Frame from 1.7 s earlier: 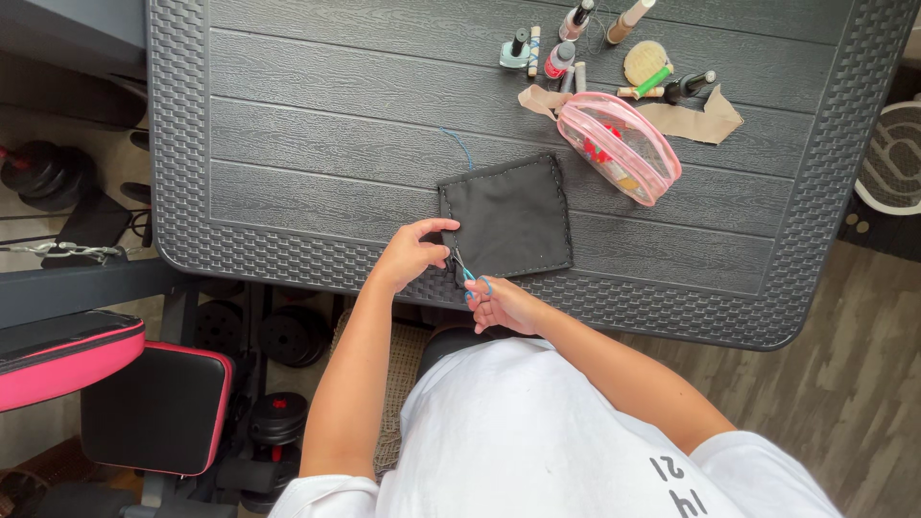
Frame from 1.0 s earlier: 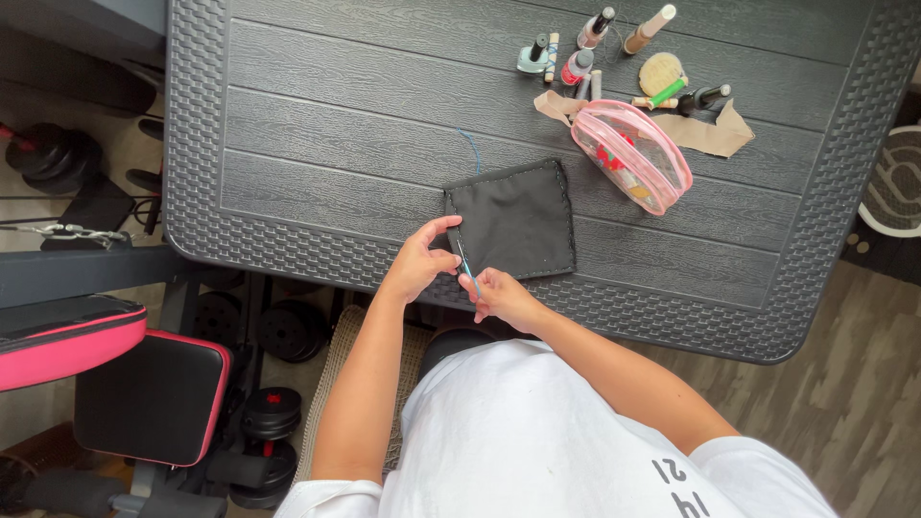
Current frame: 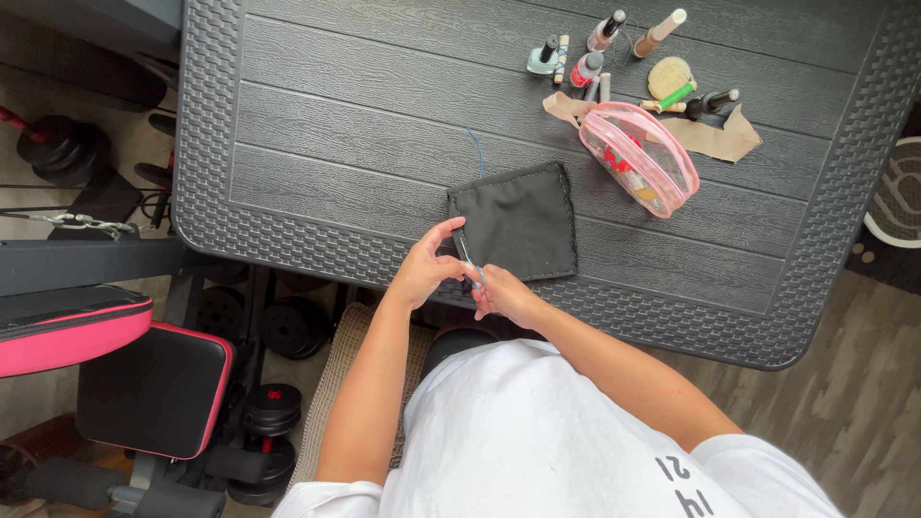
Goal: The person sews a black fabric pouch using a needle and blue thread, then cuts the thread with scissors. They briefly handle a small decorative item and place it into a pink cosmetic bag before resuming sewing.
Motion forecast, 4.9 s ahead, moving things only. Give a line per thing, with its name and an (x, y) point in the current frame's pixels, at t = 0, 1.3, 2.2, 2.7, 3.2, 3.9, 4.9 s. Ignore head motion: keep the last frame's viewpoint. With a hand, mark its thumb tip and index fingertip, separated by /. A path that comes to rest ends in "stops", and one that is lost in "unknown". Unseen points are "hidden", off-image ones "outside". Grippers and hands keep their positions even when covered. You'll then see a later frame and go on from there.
left hand: (464, 268)/(462, 220) (466, 271)/(458, 218) (464, 275)/(461, 220) (452, 251)/(443, 210) (448, 238)/(427, 213) (454, 248)/(452, 235) (462, 249)/(458, 230)

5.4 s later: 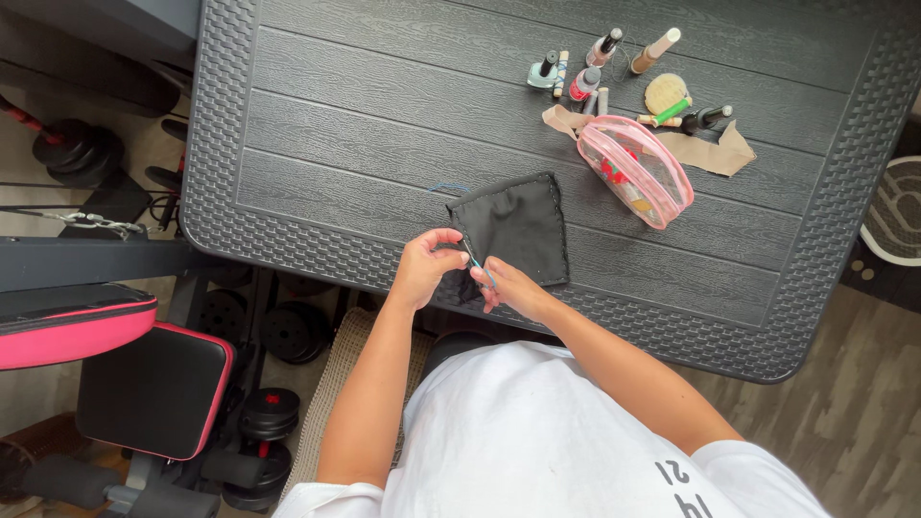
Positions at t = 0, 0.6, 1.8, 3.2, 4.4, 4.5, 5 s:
left hand: (464, 257)/(461, 236) (462, 260)/(457, 238) (457, 257)/(453, 237) (456, 241)/(433, 217) stops

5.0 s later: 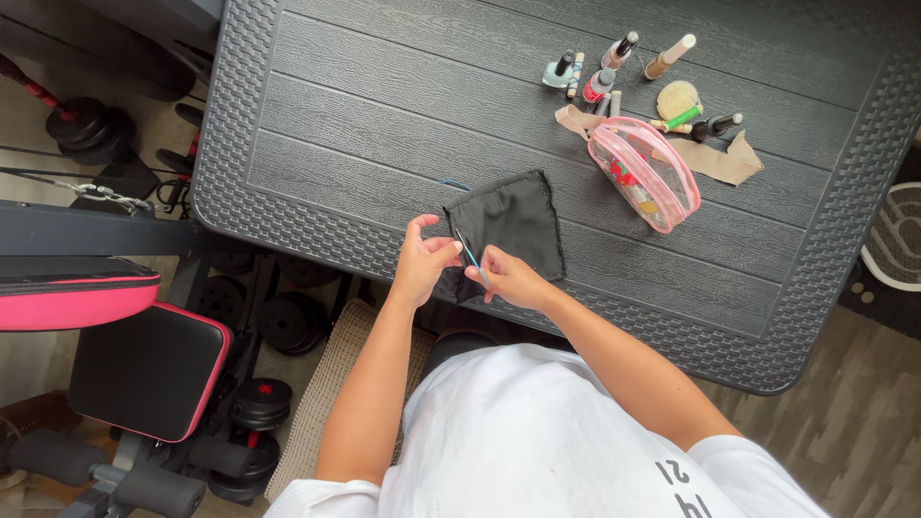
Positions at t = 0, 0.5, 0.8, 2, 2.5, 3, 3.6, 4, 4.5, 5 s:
black fabric pouch: (508, 230) (506, 231) (501, 234) (543, 246) stops
small blue-handled scissors: (473, 259) (474, 259) (512, 239) (500, 268) (493, 259) stops
left hand: (458, 245)/(438, 217) (448, 222)/(454, 227) (444, 218)/(449, 218) (480, 237)/(469, 215) (478, 242)/(465, 221) (478, 243)/(466, 219) (481, 247)/(469, 223) (478, 242)/(465, 218) (476, 243)/(466, 221) (482, 230)/(474, 232)
right hand: (467, 270)/(487, 275) (466, 273)/(490, 277) (512, 248)/(516, 257) (499, 266)/(505, 289) (486, 257)/(500, 278) (480, 265)/(500, 281) (483, 255)/(498, 274) (480, 264)/(498, 277) stops

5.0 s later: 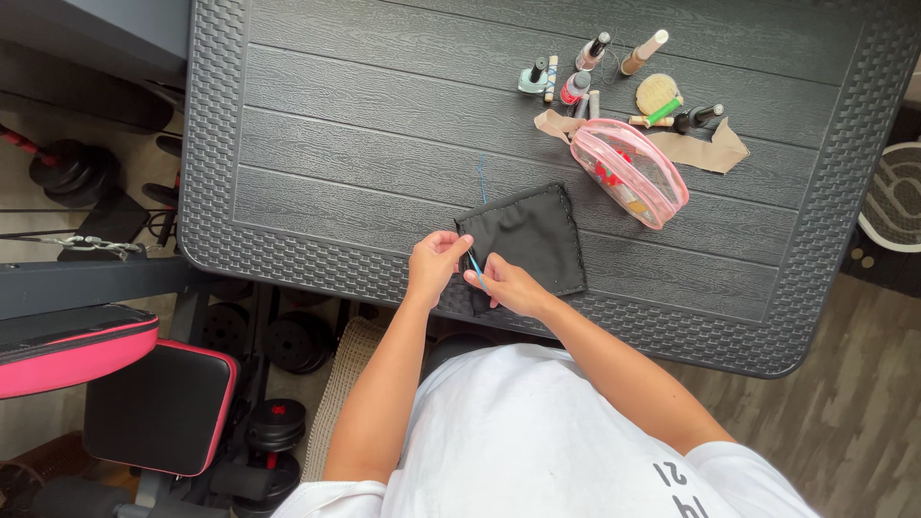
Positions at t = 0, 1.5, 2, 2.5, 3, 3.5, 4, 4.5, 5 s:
left hand: (468, 239)/(460, 241) (463, 250)/(453, 233) (465, 252)/(454, 235) (467, 253)/(455, 234) (464, 251)/(451, 232) (462, 253)/(452, 231) (458, 254)/(451, 234) (460, 254)/(452, 234) (466, 264)/(456, 238)
right hand: (466, 275)/(491, 284) (466, 263)/(491, 278) (467, 269)/(491, 278) (466, 269)/(491, 269) (463, 269)/(482, 288) (468, 272)/(486, 286) (464, 275)/(487, 285) (462, 272)/(477, 280) (460, 270)/(472, 276)

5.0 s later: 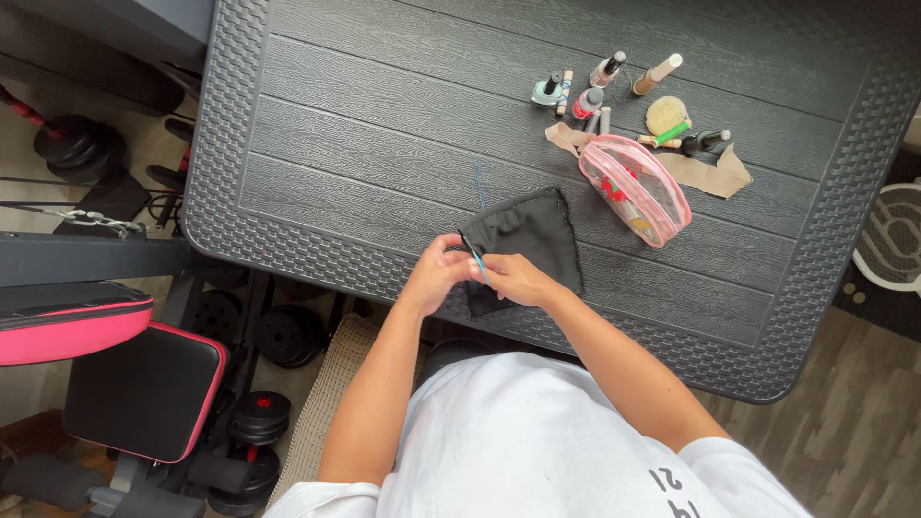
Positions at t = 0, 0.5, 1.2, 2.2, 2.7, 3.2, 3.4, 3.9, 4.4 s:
black fabric pouch: (522, 246) (523, 247) (513, 252) (558, 269) (561, 268) (559, 267) stops
small blue-handled scissors: (479, 262) (478, 264) (530, 235) (559, 271) (556, 272) (550, 278) (528, 278) (510, 287) (514, 283)
left hand: (474, 266)/(466, 240) (472, 267)/(465, 242) (458, 231)/(457, 226) (504, 269)/(509, 253) (512, 316)/(509, 275) (484, 258)/(479, 230) (492, 264)/(482, 241) (487, 264)/(475, 241) (483, 255)/(484, 244)
right hand: (468, 272)/(479, 280) (471, 272)/(487, 283) (519, 250)/(514, 255) (557, 285)/(564, 280) (550, 287)/(556, 281) (543, 297)/(542, 290) (524, 299)/(521, 300) (509, 298)/(507, 308) (513, 296)/(514, 303)

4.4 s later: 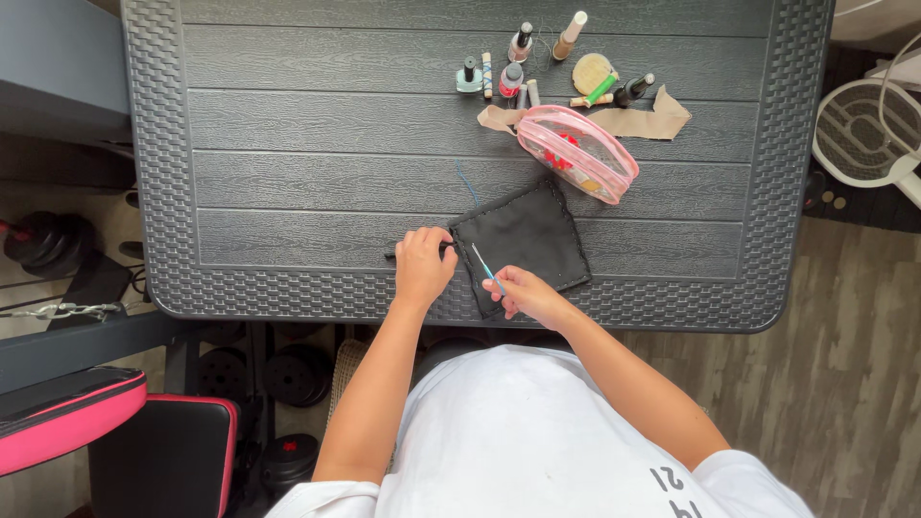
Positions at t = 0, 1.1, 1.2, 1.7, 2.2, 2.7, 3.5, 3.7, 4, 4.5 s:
small blue-handled scissors: (486, 269) (486, 272) (486, 273) (495, 210) (503, 205) (503, 204) (473, 277) (468, 271) stops
left hand: (450, 250)/(448, 239) (453, 242)/(439, 222) (453, 246)/(439, 229) (459, 242)/(456, 237) (458, 248)/(458, 240) (450, 252)/(459, 243) (452, 249)/(450, 245) stops
right hand: (488, 282)/(493, 288) (486, 282)/(491, 289) (485, 282)/(492, 290) (489, 228)/(496, 222) (497, 217)/(503, 214) (495, 216)/(502, 214) (474, 284)/(482, 297) (466, 274)/(476, 290) (460, 271)/(473, 284) (456, 277)/(476, 284)

